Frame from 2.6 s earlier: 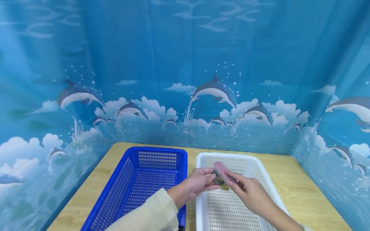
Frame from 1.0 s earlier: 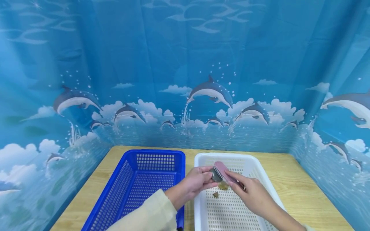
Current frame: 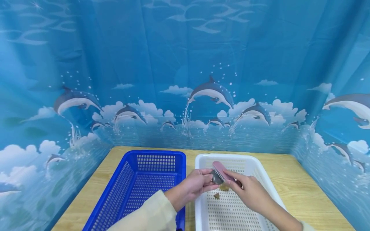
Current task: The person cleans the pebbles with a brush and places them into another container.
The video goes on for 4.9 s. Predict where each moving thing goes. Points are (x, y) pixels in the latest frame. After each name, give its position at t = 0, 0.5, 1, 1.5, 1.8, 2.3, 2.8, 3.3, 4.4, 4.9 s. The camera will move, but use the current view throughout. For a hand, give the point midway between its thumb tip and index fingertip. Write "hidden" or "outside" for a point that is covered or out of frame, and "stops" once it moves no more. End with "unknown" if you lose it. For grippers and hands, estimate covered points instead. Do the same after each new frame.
pink scrub brush: (223, 171) (223, 174) (218, 174) (221, 172) (220, 173) (225, 177) (224, 179) (228, 180) (229, 179) (224, 177)
dark grey pebble: (217, 178) (215, 177) (213, 179) (217, 179) (215, 181) (216, 181) (218, 185) (217, 183) (216, 180) (215, 177)
right hand: (223, 176) (225, 179) (221, 180) (221, 176) (221, 177) (225, 181) (224, 182) (227, 184) (227, 184) (223, 183)

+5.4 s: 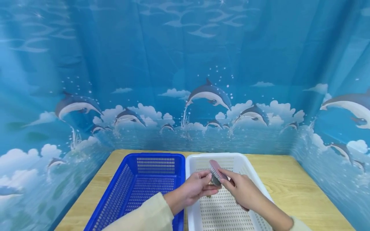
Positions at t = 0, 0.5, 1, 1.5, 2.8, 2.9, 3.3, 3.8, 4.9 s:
pink scrub brush: (218, 171) (220, 171) (216, 176) (216, 170) (216, 172) (218, 171) (221, 174) (226, 181) (238, 195)
dark grey pebble: (215, 179) (212, 175) (209, 175) (211, 180) (211, 179) (210, 178) (209, 178) (189, 171) (147, 170)
left hand: (213, 174) (208, 170) (208, 169) (211, 172) (207, 171) (207, 171) (206, 172) (187, 167) (144, 169)
right hand: (217, 175) (219, 176) (215, 181) (215, 175) (217, 176) (219, 176) (222, 178) (227, 186) (239, 199)

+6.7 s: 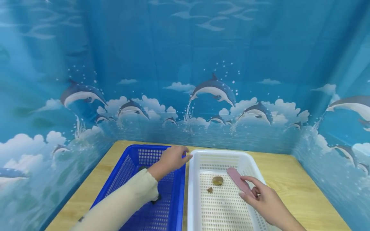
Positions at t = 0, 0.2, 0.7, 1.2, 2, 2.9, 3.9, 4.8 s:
pink scrub brush: (238, 180) (233, 175) (231, 166) (229, 173) (228, 177) (233, 167) (229, 164) (220, 169)
yellowish-brown pebble: (217, 181) (217, 181) (217, 181) (217, 181) (221, 181) (223, 175) (217, 170) (215, 176)
left hand: (189, 156) (204, 157) (216, 160) (217, 176) (218, 181) (221, 179) (220, 168) (216, 171)
right hand: (239, 185) (234, 179) (233, 167) (230, 171) (228, 176) (234, 168) (229, 167) (222, 174)

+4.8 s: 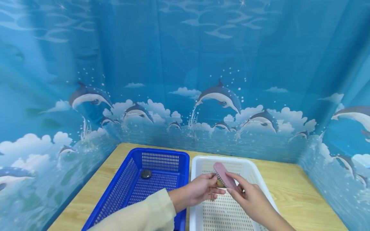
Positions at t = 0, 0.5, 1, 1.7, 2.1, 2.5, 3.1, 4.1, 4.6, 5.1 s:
yellowish-brown pebble: (220, 182) (218, 180) (218, 183) (215, 176) (214, 178) (214, 174) (211, 175) (211, 178) (215, 180) (215, 182)
left hand: (221, 177) (218, 176) (219, 179) (214, 172) (212, 172) (211, 170) (209, 169) (210, 171) (215, 176) (214, 177)

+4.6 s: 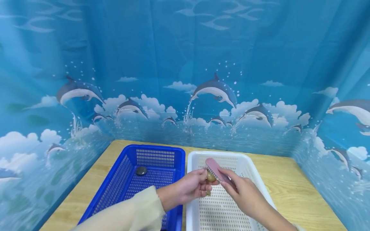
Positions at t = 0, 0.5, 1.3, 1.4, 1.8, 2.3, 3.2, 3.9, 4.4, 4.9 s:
yellowish-brown pebble: (211, 176) (212, 178) (215, 185) (213, 182) (212, 180) (215, 185) (215, 186) (212, 179) (211, 183) (207, 179)
left hand: (211, 172) (210, 172) (216, 181) (214, 179) (213, 177) (216, 179) (216, 179) (213, 175) (212, 176) (208, 173)

